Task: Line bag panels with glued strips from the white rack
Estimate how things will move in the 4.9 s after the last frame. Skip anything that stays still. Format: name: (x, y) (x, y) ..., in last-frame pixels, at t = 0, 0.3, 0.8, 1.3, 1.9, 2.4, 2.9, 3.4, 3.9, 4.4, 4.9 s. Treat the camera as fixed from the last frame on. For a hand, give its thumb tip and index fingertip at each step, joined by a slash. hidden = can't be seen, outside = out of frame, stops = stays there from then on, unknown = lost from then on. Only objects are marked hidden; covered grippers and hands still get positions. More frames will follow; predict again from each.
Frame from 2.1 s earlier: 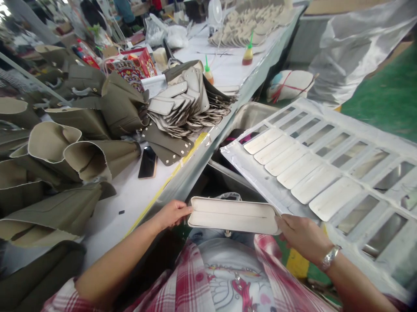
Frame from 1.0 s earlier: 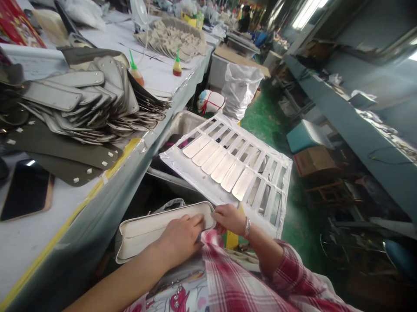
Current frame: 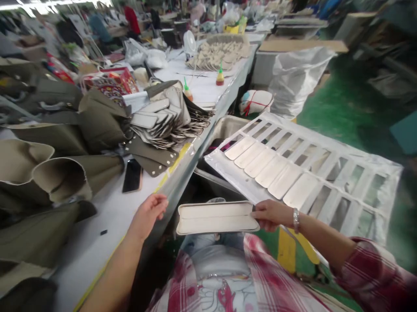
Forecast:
olive bag panel with white lining strip: (217, 218) (216, 220) (223, 225) (226, 226) (217, 224) (215, 223) (217, 221) (212, 223) (214, 223) (211, 219) (215, 216)
left hand: (174, 203)/(173, 200) (182, 216)/(180, 215) (234, 208)/(244, 207) (229, 215)/(240, 208) (200, 210)/(213, 207) (182, 212)/(196, 209) (181, 216)/(194, 211) (237, 235)/(235, 235) (236, 231)/(235, 233) (232, 224)/(232, 225) (212, 225)/(210, 227)
right hand: (247, 216)/(258, 221) (246, 216)/(259, 220) (250, 205)/(244, 207) (246, 207)/(244, 210) (234, 208)/(225, 206) (208, 207)/(200, 204) (207, 208)/(200, 207) (258, 237)/(256, 237) (255, 230)/(261, 225) (243, 223)/(239, 242) (231, 221)/(225, 236)

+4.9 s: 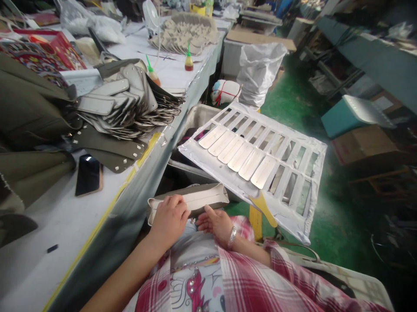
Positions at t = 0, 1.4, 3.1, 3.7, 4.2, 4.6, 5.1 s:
olive bag panel with white lining strip: (189, 202) (183, 203) (192, 206) (191, 200) (189, 205) (193, 207) (197, 208)
yellow forked scraper tool: (263, 208) (263, 208) hidden (233, 185) (235, 186) (233, 186) (232, 190)
left hand: (187, 211)/(185, 214) (150, 219)/(147, 227) (218, 189)/(223, 187) (215, 191)/(227, 190) (218, 184)/(219, 196) (222, 189)/(222, 199) (222, 190)/(220, 193)
right hand: (205, 204)/(200, 219) (158, 216)/(148, 236) unknown

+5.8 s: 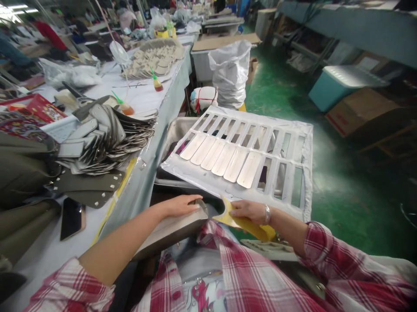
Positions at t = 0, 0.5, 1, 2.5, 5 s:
olive bag panel with white lining strip: (173, 229) (162, 230) (162, 228) (158, 232) hidden
yellow forked scraper tool: (241, 221) (221, 217) (220, 218) (195, 189) (170, 213)
left hand: (200, 210)/(202, 198) (201, 222)/(201, 192) (199, 221)/(200, 193) (194, 232)/(191, 205) unknown
right hand: (228, 213)/(228, 215) (214, 215)/(216, 215) (209, 214)/(211, 214) (185, 186)/(188, 193) (160, 214)/(173, 212)

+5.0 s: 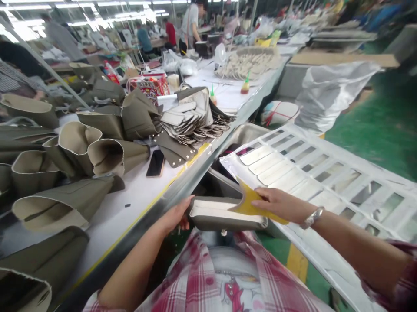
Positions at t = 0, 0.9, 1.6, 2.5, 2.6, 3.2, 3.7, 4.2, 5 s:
olive bag panel with white lining strip: hidden (225, 212) (232, 210) (232, 217) (239, 218) (223, 215) (220, 211) stops
yellow forked scraper tool: (254, 205) (192, 232) (204, 223) (249, 231) (278, 232) (296, 213) (291, 206) (275, 198) (288, 200)
right hand: (247, 200)/(253, 205) (190, 226)/(191, 236) (197, 219)/(198, 232) (252, 232)/(246, 235) (281, 232)/(271, 232) (287, 209)/(279, 209) (280, 199)/(280, 189) (266, 195)/(262, 191) (278, 196)/(278, 190)

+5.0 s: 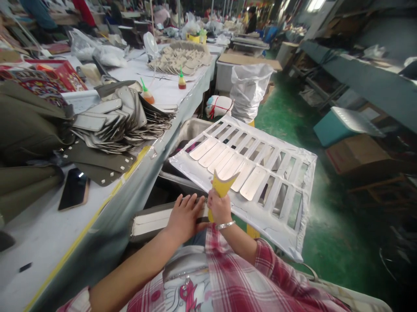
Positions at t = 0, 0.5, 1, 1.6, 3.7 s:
yellow forked scraper tool: (221, 189) hidden hidden (119, 220) (133, 276)
left hand: (207, 224)/(203, 199) (208, 224)/(204, 200) (127, 233)/(133, 214) (117, 243)/(123, 222) (95, 217)/(126, 209)

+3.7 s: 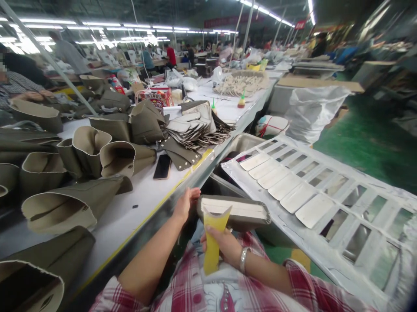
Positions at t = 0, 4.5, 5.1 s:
yellow forked scraper tool: (214, 236) (318, 248) (318, 248)
left hand: (187, 187)/(200, 190) (206, 207)/(201, 207) (207, 196)/(200, 206)
right hand: (207, 226)/(204, 241) (275, 210)/(279, 218) (268, 208)/(274, 220)

